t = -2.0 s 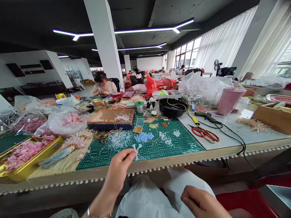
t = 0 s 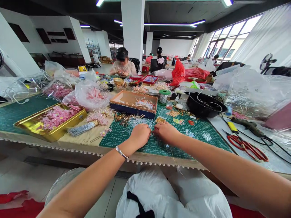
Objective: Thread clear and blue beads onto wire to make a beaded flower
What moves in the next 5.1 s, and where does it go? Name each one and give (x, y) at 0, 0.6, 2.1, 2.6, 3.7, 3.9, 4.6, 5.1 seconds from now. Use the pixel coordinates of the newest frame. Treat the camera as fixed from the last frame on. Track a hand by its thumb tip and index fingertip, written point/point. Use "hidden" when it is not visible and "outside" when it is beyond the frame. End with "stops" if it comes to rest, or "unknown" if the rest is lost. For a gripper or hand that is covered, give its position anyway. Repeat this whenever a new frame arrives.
clear beaded wire sprig: hidden hidden (224, 212) outside outside outside outside outside
left hand: (151, 133)/(148, 136) (147, 134)/(146, 137) (207, 187)/(204, 189) (227, 216)/(223, 215) outside outside outside outside
right hand: (156, 136)/(154, 131) (153, 140)/(150, 135) outside outside outside outside outside outside

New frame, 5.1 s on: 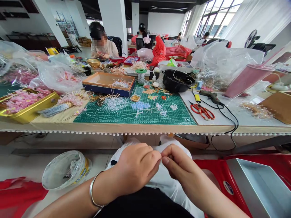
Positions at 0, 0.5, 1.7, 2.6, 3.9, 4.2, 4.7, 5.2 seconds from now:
blue beaded wire flower: (138, 113) (138, 113) (138, 113) (138, 113) (138, 113) (137, 116) (137, 119) (141, 118)
clear beaded wire sprig: (162, 157) (159, 156) (164, 160) (160, 159) (180, 138) (172, 141) (170, 143) (168, 144)
left hand: (159, 160)/(159, 163) (157, 159)/(161, 149) (161, 164)/(163, 164) (153, 162)/(155, 165) (139, 113)/(137, 116) (136, 116)/(134, 120) (135, 119)/(134, 121) (144, 119)/(140, 118)
right hand: (163, 157)/(162, 164) (168, 157)/(171, 163) (165, 159)/(170, 167) (168, 158)/(162, 162) (189, 141)/(187, 147) (185, 144)/(184, 149) (186, 151)/(185, 156) (180, 148)/(178, 155)

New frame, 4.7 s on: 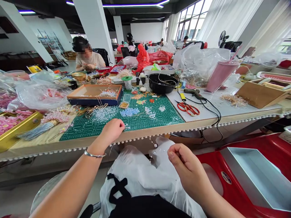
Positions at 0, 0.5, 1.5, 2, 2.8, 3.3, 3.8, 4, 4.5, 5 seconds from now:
blue beaded wire flower: (126, 127) (128, 126) (152, 149) (153, 150) (154, 145) (156, 155) (155, 158) (156, 159) (156, 158) (155, 155)
clear beaded wire sprig: (156, 147) (154, 148) (150, 145) (151, 146) (146, 145) (146, 150) (147, 150) (149, 150) (147, 149) (146, 147)
left hand: (123, 127)/(123, 130) (131, 126)/(127, 126) (153, 151)/(151, 147) (154, 151)/(150, 149) (151, 149)/(145, 148) (152, 156)/(146, 154) (153, 159)/(148, 158) (154, 159)/(149, 159) (149, 160)/(149, 164) (148, 163)/(149, 165)
right hand: (170, 152)/(170, 158) (164, 151)/(164, 158) (157, 147)/(159, 155) (156, 151)/(157, 157) (153, 147)/(157, 154) (153, 156)/(157, 160) (151, 158)/(153, 162) (152, 159)/(154, 162) (155, 157)/(156, 161) (154, 153)/(156, 158)

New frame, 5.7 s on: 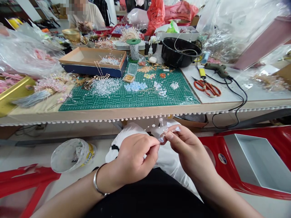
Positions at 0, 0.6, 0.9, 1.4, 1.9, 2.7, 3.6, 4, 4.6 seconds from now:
blue beaded wire flower: (167, 133) (166, 133) (166, 131) (168, 136) (170, 136) (165, 142) (163, 143) (166, 139) (162, 151)
clear beaded wire sprig: (157, 125) (158, 124) (157, 124) (159, 128) (159, 130) (151, 136) (159, 142) (161, 134) (157, 155)
left hand: (156, 147)/(160, 149) (155, 148)/(157, 151) (158, 147)/(160, 150) (160, 149)/(165, 152) (156, 149)/(165, 143) (162, 143)/(161, 160) (151, 145)/(151, 141) (152, 150)/(154, 153) (155, 147)/(156, 147)
right hand: (167, 132)/(167, 138) (166, 132)/(167, 138) (167, 130)/(169, 138) (167, 137)/(168, 141) (170, 134)/(174, 143) (166, 147)/(169, 152) (165, 145)/(167, 150) (161, 142)/(165, 151) (163, 151)/(166, 161)

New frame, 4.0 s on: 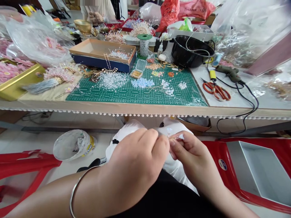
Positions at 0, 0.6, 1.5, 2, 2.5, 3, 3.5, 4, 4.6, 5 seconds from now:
blue beaded wire flower: (174, 137) (169, 148) (171, 153) (177, 138) (171, 145) (166, 144) (169, 152) (171, 151) (171, 137) (164, 134)
clear beaded wire sprig: (169, 131) (163, 151) (153, 153) (163, 136) (161, 140) (160, 144) (154, 155) (153, 153) (158, 139) (152, 132)
left hand: (159, 146)/(161, 149) (162, 143)/(163, 143) (166, 160)/(164, 155) (165, 148)/(163, 152) (163, 139)/(160, 141) (157, 137)/(156, 136) (165, 148)/(156, 146) (170, 158)/(165, 160) (170, 139)/(170, 149) (167, 135)/(166, 140)
right hand: (169, 139)/(172, 148) (170, 149)/(172, 159) (172, 155)/(172, 155) (174, 139)/(174, 137) (170, 145)/(167, 145) (169, 148)/(168, 148) (170, 155)/(167, 154) (172, 153)/(170, 155) (180, 138)/(173, 133) (175, 141)/(172, 146)

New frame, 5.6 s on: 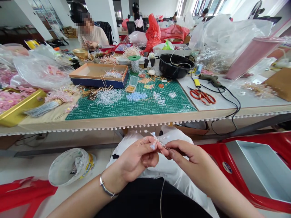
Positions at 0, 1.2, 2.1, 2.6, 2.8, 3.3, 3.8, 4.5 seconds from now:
blue beaded wire flower: (156, 144) (158, 150) (158, 148) (158, 148) (158, 147) (158, 150) (159, 149) (162, 150)
clear beaded wire sprig: (146, 136) (151, 144) (160, 154) (164, 154) (160, 145) (161, 145) (164, 156) (169, 154)
left hand: (158, 144)/(160, 150) (160, 150)/(157, 152) (153, 152)/(155, 152) (154, 150)/(158, 151) (154, 149)/(158, 151) (154, 152)/(159, 154) (163, 153)/(157, 157) (160, 151)/(161, 156)
right hand: (169, 151)/(163, 154) (170, 151)/(165, 151) (163, 148)/(158, 149) (162, 155)/(159, 150) (163, 153)/(160, 153) (163, 150)/(166, 160) (164, 152)/(157, 140) (166, 156)/(163, 152)

